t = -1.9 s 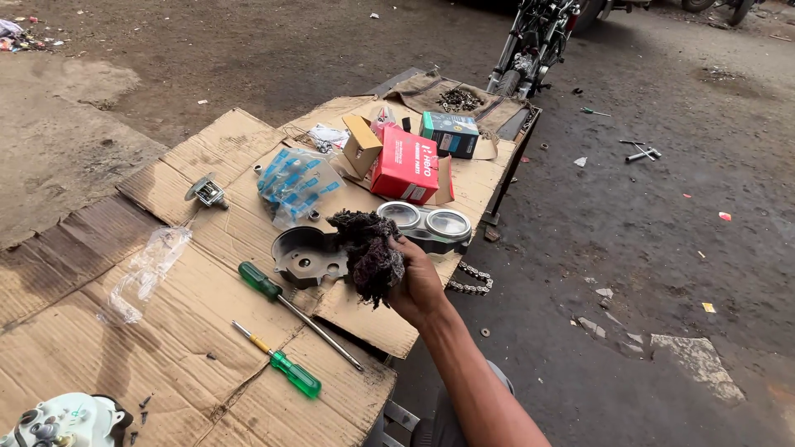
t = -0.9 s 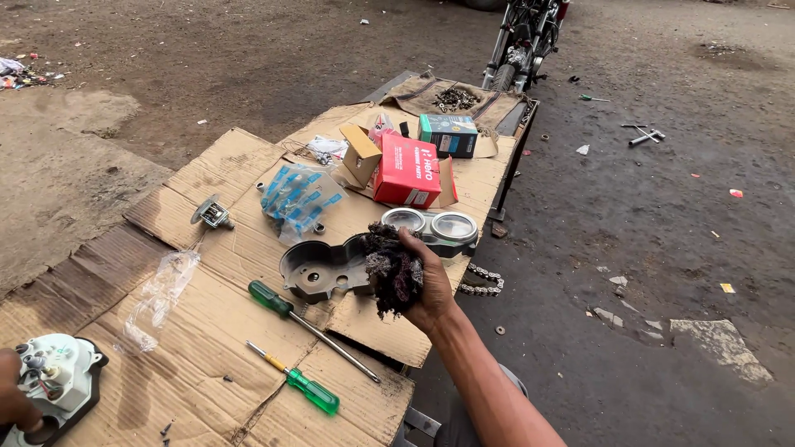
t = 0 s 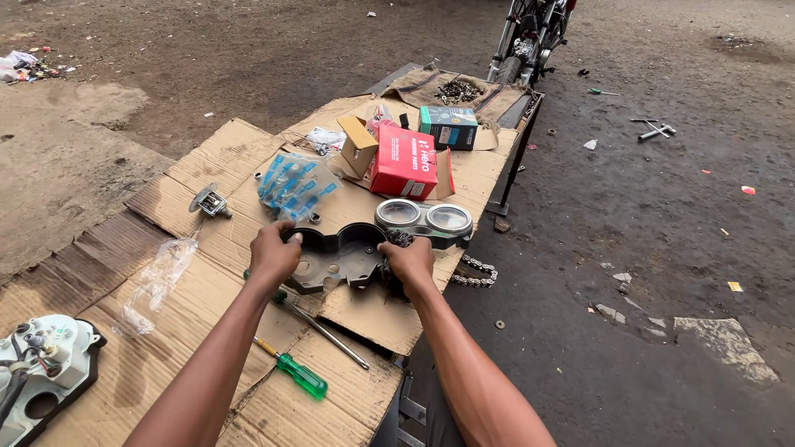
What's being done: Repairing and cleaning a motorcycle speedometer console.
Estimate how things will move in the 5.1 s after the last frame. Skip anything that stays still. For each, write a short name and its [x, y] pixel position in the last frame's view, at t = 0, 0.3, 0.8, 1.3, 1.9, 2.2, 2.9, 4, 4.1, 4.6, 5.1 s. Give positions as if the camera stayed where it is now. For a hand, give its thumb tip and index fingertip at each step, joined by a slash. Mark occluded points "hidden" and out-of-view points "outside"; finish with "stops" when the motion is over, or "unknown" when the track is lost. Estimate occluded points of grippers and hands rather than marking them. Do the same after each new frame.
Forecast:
dark dirty cleaning rag: [396, 248] [363, 248] [296, 278] [132, 359] [39, 384] [61, 442] outside [53, 432] [43, 398] outside [39, 360]
black plastic twin-cup speedometer housing: [335, 257] [273, 279] [222, 396] [150, 389] [101, 397] outside outside outside [58, 382] [64, 409] [61, 433]
left hand: [300, 234]/[291, 225] [148, 278]/[209, 270] [180, 364]/[244, 338] [71, 362]/[162, 322] outside/[88, 327] outside outside outside outside outside/[33, 336] outside/[76, 331]
right hand: [381, 246]/[398, 251] [342, 246]/[350, 253] [267, 292]/[278, 270] [162, 376]/[115, 353] [89, 377]/[40, 354] outside outside outside/[44, 441] [74, 409]/[69, 372] outside [82, 387]/[27, 382]

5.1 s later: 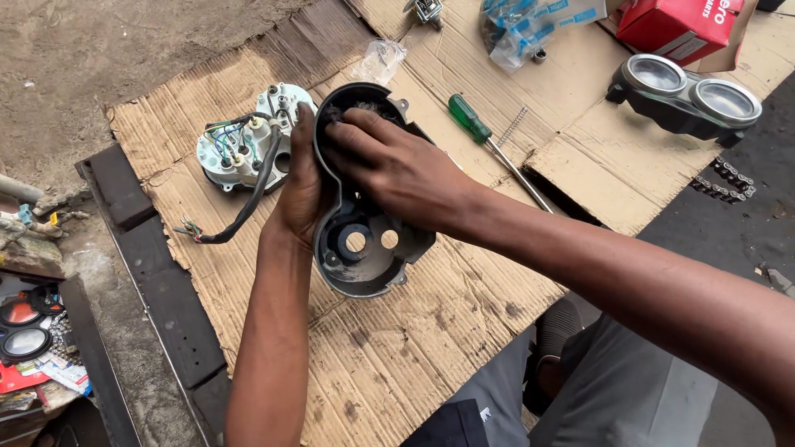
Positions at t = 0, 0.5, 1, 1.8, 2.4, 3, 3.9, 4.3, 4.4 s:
dark dirty cleaning rag: [342, 124] [360, 137] [342, 121] [338, 209] [409, 129] [324, 142] [317, 117] [349, 184] [357, 120]
black plastic twin-cup speedometer housing: [366, 199] [362, 186] [347, 176] [314, 151] [278, 124] [295, 134] [324, 161] [300, 149] [314, 151]
left hand: [302, 105]/[367, 109] [362, 150]/[368, 136] [334, 138]/[348, 123] [289, 146]/[287, 108] [235, 161]/[268, 84] [300, 161]/[267, 103] [360, 176]/[291, 65] [315, 181]/[283, 118] [326, 195]/[302, 121]
right hand: [364, 165]/[331, 140] [381, 173]/[386, 155] [368, 171]/[351, 130] [372, 229]/[340, 215] [415, 138]/[405, 121] [340, 176]/[332, 157] [341, 131]/[322, 96] [373, 202]/[349, 178] [367, 136]/[365, 103]

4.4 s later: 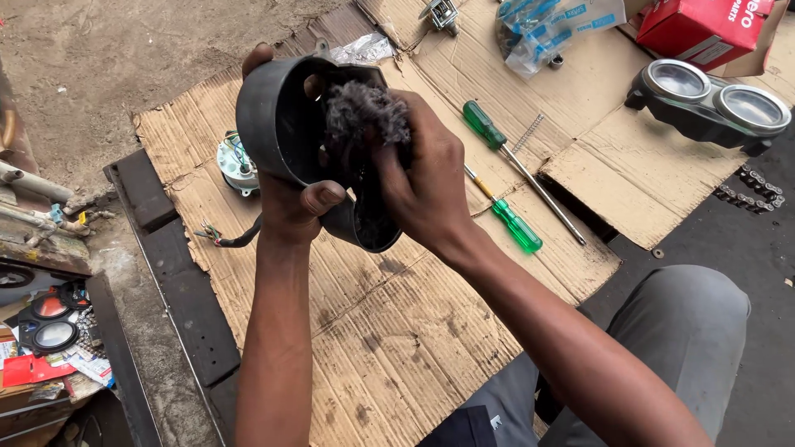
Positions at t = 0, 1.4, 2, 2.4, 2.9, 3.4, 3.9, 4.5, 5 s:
dark dirty cleaning rag: [364, 120] [378, 251] [380, 182] [422, 207] [412, 270] [402, 154] [404, 160] [400, 150] [391, 160]
black plastic twin-cup speedometer housing: [320, 151] [315, 152] [367, 174] [384, 213] [371, 185] [345, 166] [339, 160] [336, 161] [358, 172]
left hand: [333, 196]/[310, 122] [352, 196]/[275, 73] [414, 230]/[344, 75] [405, 221]/[388, 102] [412, 227]/[372, 88] [406, 250]/[289, 62] [422, 260]/[292, 87] [421, 273]/[358, 159] [433, 262]/[323, 91]
right hand: [374, 137]/[372, 103] [357, 232]/[360, 208] [379, 181]/[364, 117] [443, 189]/[408, 141] [407, 203]/[381, 143] [391, 203]/[383, 176] [347, 218]/[343, 152] [352, 196]/[346, 145] [358, 196]/[345, 142]

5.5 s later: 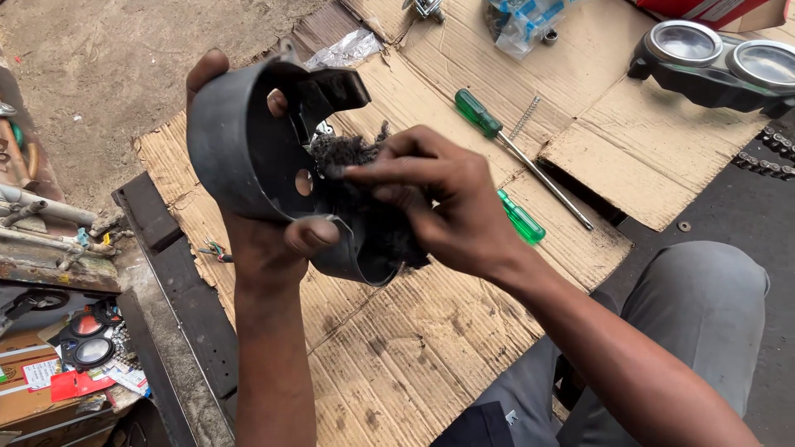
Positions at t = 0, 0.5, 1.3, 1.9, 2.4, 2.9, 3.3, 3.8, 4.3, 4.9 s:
dark dirty cleaning rag: [366, 180] [347, 108] [409, 160] [446, 200] [442, 240] [454, 237] [454, 234] stops
black plastic twin-cup speedometer housing: [292, 168] [372, 213] [354, 223] [337, 240] [343, 249] [352, 241] [352, 234] [351, 238] stops
left hand: [328, 246]/[224, 69] [275, 137]/[364, 120] [382, 186]/[370, 115] [350, 179]/[355, 174] [355, 200]/[366, 184] [360, 201]/[375, 175] [360, 197]/[370, 164] [358, 194]/[373, 187] [360, 196]/[374, 193] [358, 195]/[370, 197]
right hand: [390, 197]/[351, 175] [341, 146]/[334, 131] [422, 208]/[409, 200] [436, 188]/[433, 172] [385, 245]/[388, 232] [375, 243]/[378, 223] [375, 222]/[375, 208] [383, 227]/[376, 209] [380, 221]/[372, 207] [376, 231]/[370, 215]

